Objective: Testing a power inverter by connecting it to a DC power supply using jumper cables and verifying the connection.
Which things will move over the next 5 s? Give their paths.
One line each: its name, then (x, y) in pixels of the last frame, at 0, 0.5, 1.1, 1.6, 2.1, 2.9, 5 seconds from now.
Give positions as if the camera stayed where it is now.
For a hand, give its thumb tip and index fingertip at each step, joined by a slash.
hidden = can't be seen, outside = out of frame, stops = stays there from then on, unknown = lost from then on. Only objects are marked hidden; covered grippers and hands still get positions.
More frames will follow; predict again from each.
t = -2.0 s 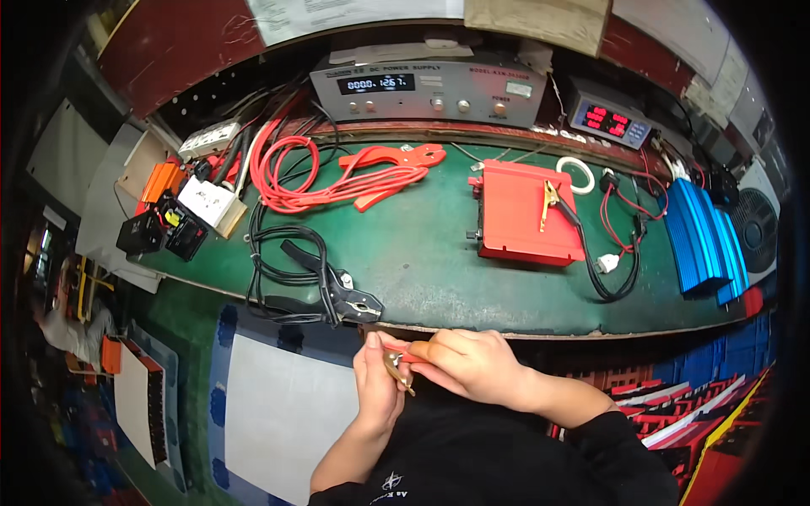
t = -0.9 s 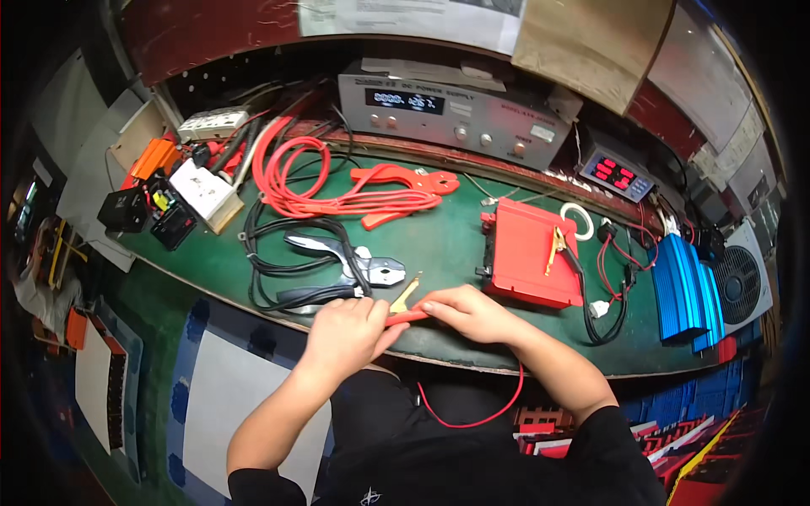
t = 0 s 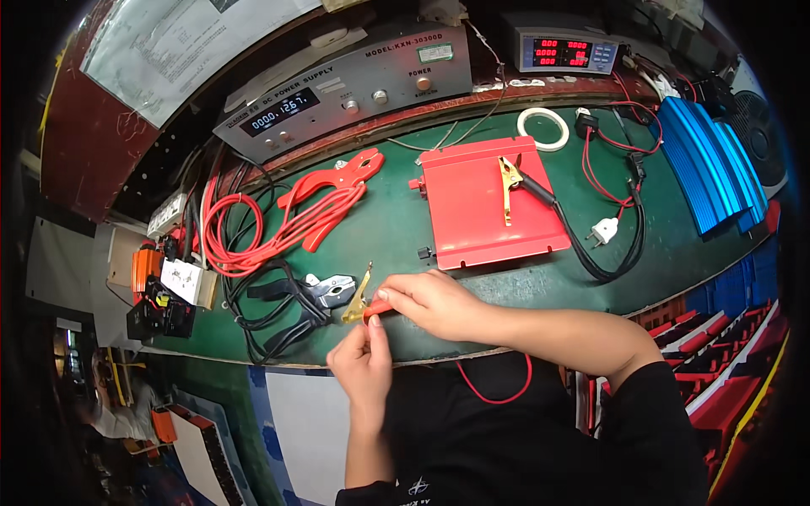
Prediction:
left hand: (374, 318)/(373, 346) (355, 318)/(346, 337) (357, 305)/(341, 305) (357, 308)/(342, 293) (351, 299)/(351, 290) (329, 306)/(349, 295) unknown
right hand: (385, 295)/(385, 300) (377, 324)/(391, 312) (374, 300)/(392, 305) (373, 309)/(385, 309) (373, 304)/(373, 301) (376, 334)/(382, 311) (374, 313)/(373, 300)

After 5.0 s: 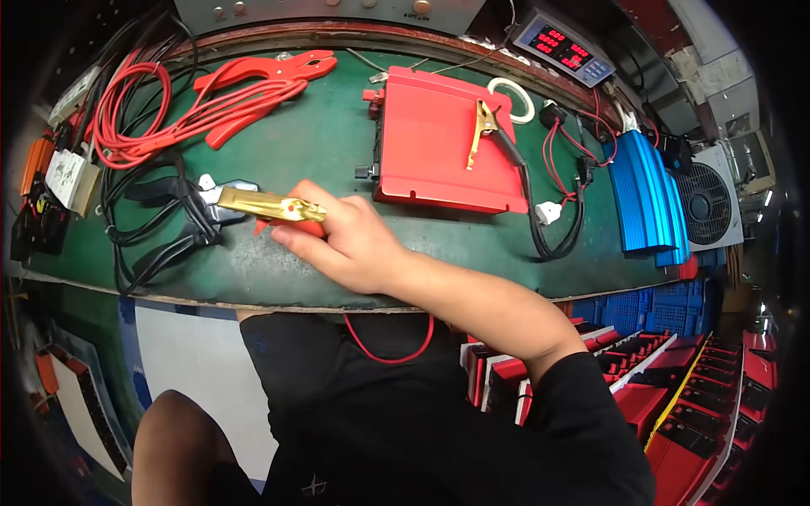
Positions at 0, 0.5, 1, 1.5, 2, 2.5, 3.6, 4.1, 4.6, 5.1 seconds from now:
red lead with brass alligator clip: (285, 215) (320, 215) (309, 216) (304, 207) (309, 196) (299, 195) (251, 182) (235, 184) (245, 189) (248, 189)
black jumper cable with large clamp: (180, 213) (180, 213) (180, 213) (180, 213) (188, 201) (198, 187) (174, 215) (168, 215) stops
right hand: (280, 237)/(281, 220) (307, 230)/(296, 216) (301, 233)/(299, 219) (300, 224)/(300, 210) (310, 216)/(310, 190) (300, 213)/(295, 185) (245, 186)/(270, 171) (243, 195)/(262, 173) (246, 195)/(273, 176) (245, 194)/(273, 179)

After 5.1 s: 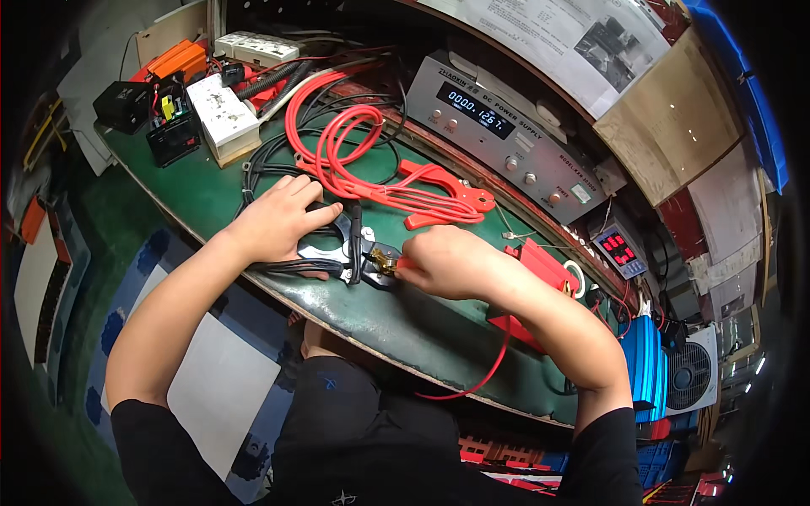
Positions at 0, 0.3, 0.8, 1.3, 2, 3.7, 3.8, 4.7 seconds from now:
red lead with brass alligator clip: (390, 264) (390, 265) (388, 265) (370, 260) (332, 252) (372, 270) stops
black jumper cable with large clamp: (334, 248) (334, 249) (334, 250) (312, 233) stops
coiled red jumper cable with large clamp: (386, 183) (386, 183) (386, 183) (386, 183) (386, 183) (373, 169) (371, 169) (339, 155)
left hand: (325, 278)/(336, 207) (325, 275)/(336, 207) (321, 268)/(334, 205) (296, 266)/(319, 199) (228, 185)/(229, 174) (477, 230)/(456, 220) (477, 229)/(455, 220) (474, 226)/(468, 207)
right hand: (404, 270)/(424, 271) (400, 272)/(421, 271) (401, 271)/(420, 271) (398, 293)/(409, 287) (394, 405)/(386, 398) (367, 197)/(380, 180) (359, 196)/(374, 181) (303, 147)/(329, 141)

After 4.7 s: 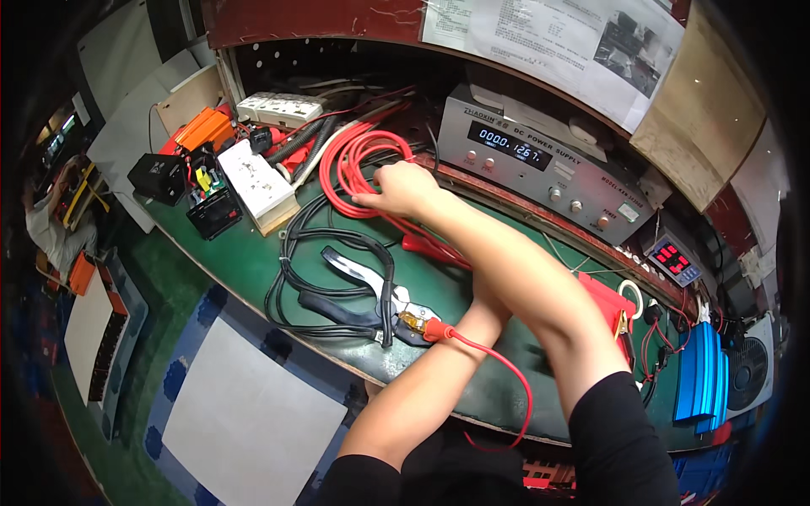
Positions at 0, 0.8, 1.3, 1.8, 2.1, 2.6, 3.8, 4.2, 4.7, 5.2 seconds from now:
black lead with brass alligator clip: (625, 335) (625, 335) (625, 335) (625, 335) (625, 335) (625, 335) (625, 335) (641, 326) (733, 249) (607, 212)
coiled red jumper cable with large clamp: (397, 207) (418, 209) (411, 195) (411, 192) (415, 194) (410, 192) (436, 206) (436, 206) (436, 206) (422, 204)
left hand: (536, 266)/(528, 246) (481, 393)/(496, 377) (337, 169)/(328, 169) (345, 158)/(334, 156) (346, 169)/(336, 164) (346, 179)/(336, 157) (362, 275)/(367, 243) (360, 265)/(365, 239) (398, 209)/(404, 195) (404, 231)/(439, 188)
right hand: (361, 202)/(386, 192) (428, 234)/(432, 213) (390, 198)/(400, 191) (392, 196)/(398, 184) unknown

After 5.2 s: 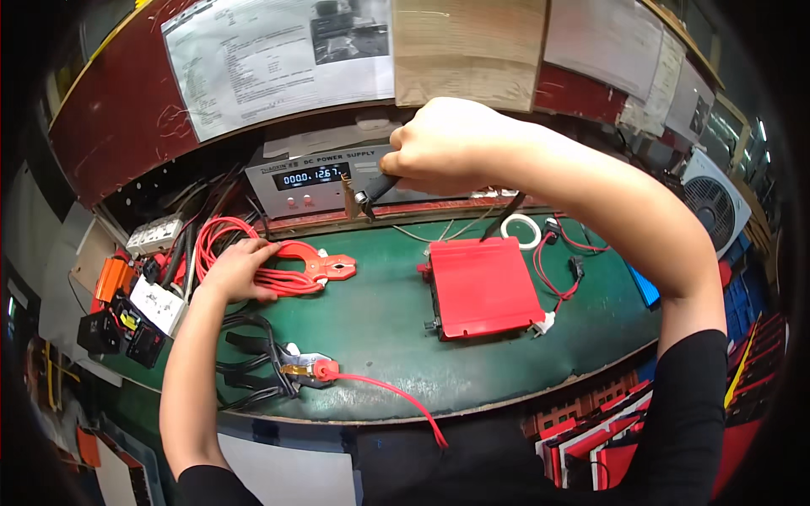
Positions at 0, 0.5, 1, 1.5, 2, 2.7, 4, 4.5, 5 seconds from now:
red lead with brass alligator clip: (319, 371) (319, 371) (319, 371) (319, 371) (319, 371) (319, 371) (303, 365) (320, 365) (321, 366)
black lead with brass alligator clip: (371, 192) (346, 190) (341, 195) (356, 241) (347, 250) stops
left hand: (270, 297)/(278, 246) (296, 301)/(290, 241) (308, 300)/(301, 242) (312, 297)/(301, 243) (311, 296)/(300, 245) (311, 295)/(300, 242) (462, 448)/(459, 442) (485, 478)/(483, 466) (486, 475)/(484, 466)
right hand: (412, 179)/(418, 164) (381, 182)/(378, 168) (373, 185)/(370, 172) (385, 230)/(390, 220) (373, 238)/(386, 229) (379, 235)/(382, 236) (442, 447)/(434, 423) (451, 426)/(444, 418) (452, 422)/(446, 413)

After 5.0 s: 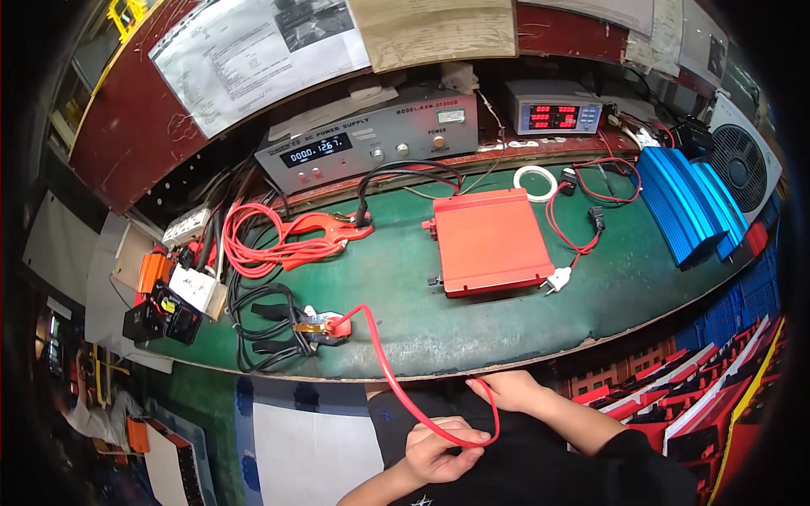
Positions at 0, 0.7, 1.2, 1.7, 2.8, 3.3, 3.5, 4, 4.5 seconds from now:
red lead with brass alligator clip: (333, 328) (335, 325) (333, 325) (408, 312) (434, 133) (424, 95) (421, 84) (434, 164) (526, 219)
black lead with brass alligator clip: (361, 213) (361, 213) (361, 213) (361, 213) (362, 213) (385, 227) (400, 246) (462, 399) (424, 420)
left hand: (482, 443)/(482, 433) (275, 385)/(279, 384) (306, 354)/(281, 293) (302, 345)/(278, 289) (335, 264)/(322, 210) (330, 258)/(321, 212) (337, 256)/(319, 207) (407, 359)/(419, 276) (413, 442)/(423, 438)
right hand: (470, 385)/(466, 375) (526, 414)/(513, 407) (345, 333)/(367, 326) (446, 343)/(464, 343) (451, 150)/(430, 142) (446, 122)/(449, 141) (445, 113)/(451, 132) (466, 193)/(492, 233) (535, 258)/(516, 274)

